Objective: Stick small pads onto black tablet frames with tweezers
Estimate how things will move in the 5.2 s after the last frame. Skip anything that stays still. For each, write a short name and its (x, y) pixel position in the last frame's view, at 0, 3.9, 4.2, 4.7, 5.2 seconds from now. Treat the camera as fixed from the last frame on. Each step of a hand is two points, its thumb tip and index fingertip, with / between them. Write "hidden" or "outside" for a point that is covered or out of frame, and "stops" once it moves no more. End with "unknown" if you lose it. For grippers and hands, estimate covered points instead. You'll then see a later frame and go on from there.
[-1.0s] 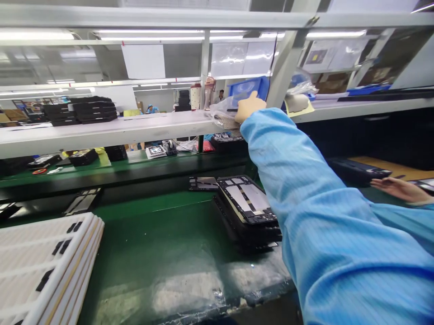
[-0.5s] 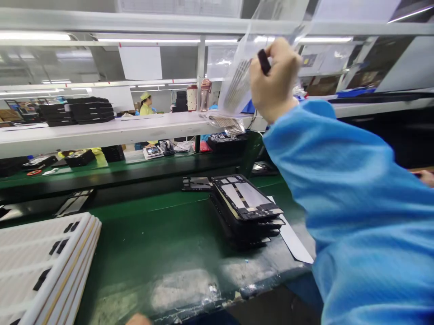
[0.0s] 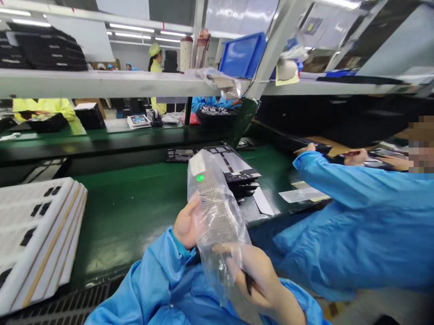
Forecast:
clear sheet of small pads: hidden (142, 196) (143, 207) (141, 207) (137, 208)
black tweezers: (248, 283) (167, 228) (172, 191) (161, 158) hidden
black tablet frame: (180, 155) (180, 155) (180, 155) (144, 163) (157, 142)
left hand: (198, 192)/(212, 193) (97, 313)/(99, 309) (161, 238)/(159, 221) (158, 219)/(151, 203) (154, 213)/(149, 202)
right hand: (227, 255)/(214, 245) (160, 219)/(161, 218) (159, 193)/(162, 197) (151, 157)/(156, 157) (161, 134)/(162, 138)

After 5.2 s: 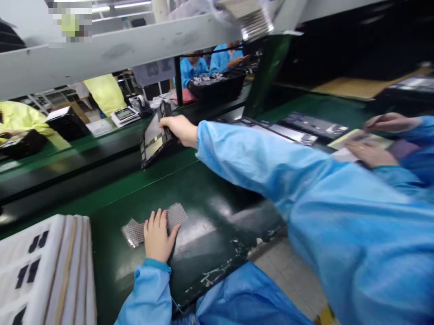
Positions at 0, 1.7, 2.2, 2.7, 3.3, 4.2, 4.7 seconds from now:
clear sheet of small pads: (155, 225) (143, 235) (162, 210) (166, 221) (163, 218) stops
black tweezers: hidden (267, 290) (254, 213) (251, 209) (245, 220) (320, 195) (398, 168)
black tablet frame: (156, 135) (213, 235) (216, 241) (211, 247) (215, 251) (249, 177) (266, 139)
left hand: (176, 223)/(166, 211) (207, 246)/(203, 234) (175, 215)/(169, 204) (180, 221)/(175, 213) (191, 269)/(176, 256) (251, 271)/(240, 236) (268, 155)/(250, 148)
right hand: (158, 122)/(161, 128) (263, 308)/(257, 312) (246, 218)/(242, 221) (245, 201)/(240, 213) (229, 225)/(247, 226) unknown

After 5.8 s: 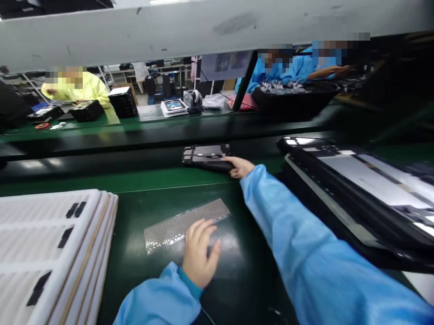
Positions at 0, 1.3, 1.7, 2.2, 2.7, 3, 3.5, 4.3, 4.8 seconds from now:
clear sheet of small pads: (186, 225) (178, 239) (162, 252) (161, 254) (155, 261) (153, 261) (153, 259) stops
black tweezers: hidden (289, 264) (235, 218) (220, 217) (234, 269) (230, 293) (236, 267) (218, 231) (231, 251)
black tablet frame: (207, 156) (237, 315) stops
left hand: (220, 240)/(216, 226) (216, 244)/(211, 229) (207, 240)/(204, 241) (207, 242)/(206, 239) (203, 246)/(202, 246) (201, 247)/(203, 249) (202, 250)/(201, 251) (200, 252)/(203, 250) (200, 251)/(203, 247)
right hand: (220, 152)/(219, 156) (278, 267)/(272, 265) (224, 226)/(223, 223) (211, 228)/(211, 225) (222, 268)/(222, 262) (213, 295)/(213, 286) (215, 273)/(213, 261) (206, 242)/(208, 237) (216, 256)/(217, 254)

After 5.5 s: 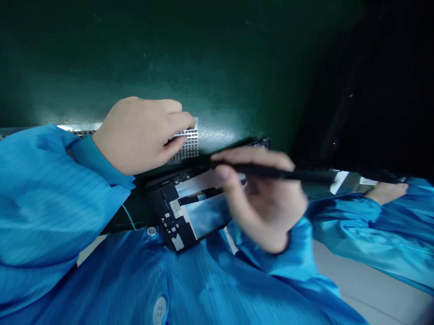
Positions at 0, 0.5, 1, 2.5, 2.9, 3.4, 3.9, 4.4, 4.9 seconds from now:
clear sheet of small pads: (92, 135) (90, 136) (89, 134) (85, 136) (83, 135) (83, 136) (83, 137) (75, 132) (111, 139)
black tweezers: (271, 172) (246, 98) (308, 166) (248, 103) (316, 156) (326, 167) (247, 104) (364, 144) (312, 219)
black tablet frame: (209, 196) (209, 196) (209, 196) (209, 196) (209, 196) (209, 196) (209, 196) (209, 196) (219, 186)
left hand: (180, 132)/(183, 124) (181, 133)/(181, 127) (182, 130)/(184, 121) (185, 131)/(187, 125) (186, 130)/(187, 124) (188, 131)/(189, 125) (190, 139)/(190, 127) (201, 147)/(187, 126) (206, 208)/(182, 168)
right hand: (212, 164)/(219, 154) (206, 123)/(209, 114) (275, 156)/(279, 156) (210, 124)/(211, 120) (281, 147)/(282, 149) (255, 153)/(265, 151) (212, 130)/(211, 124) (322, 146)/(318, 144) (284, 209)/(291, 208)

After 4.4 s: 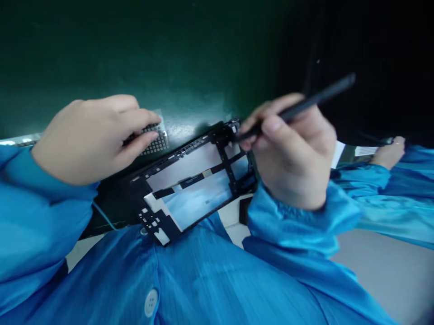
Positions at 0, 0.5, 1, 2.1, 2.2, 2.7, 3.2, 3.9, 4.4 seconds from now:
clear sheet of small pads: (44, 146) (84, 148) (84, 148) (84, 148) (84, 148) (84, 148) (84, 148) (63, 140) (66, 140)
black tweezers: (295, 110) (289, 196) (318, 221) hidden hidden (204, 64) (348, 156) (197, 99) (196, 195)
black tablet frame: (192, 185) (198, 177) (194, 175) hidden hidden hidden hidden hidden hidden
black tablet frame: hidden hidden hidden hidden hidden outside (128, 87) (177, 200) (177, 200)
left hand: (157, 140)/(152, 123) (181, 201)/(157, 165) (187, 198)/(163, 150) (125, 168)/(127, 157) (155, 173)/(143, 163) outside unknown
right hand: (258, 119)/(262, 118) (263, 190)/(268, 188) (285, 200)/(285, 198) unknown

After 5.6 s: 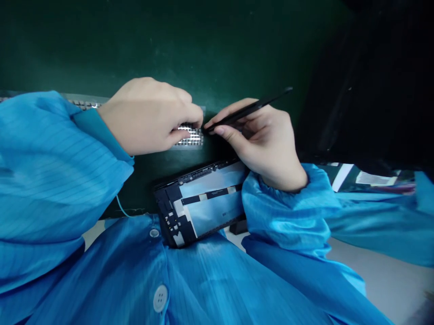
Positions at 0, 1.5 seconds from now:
black tweezers: (248, 110) (226, 193)
right hand: (210, 129)/(214, 124) (193, 192)/(192, 184)

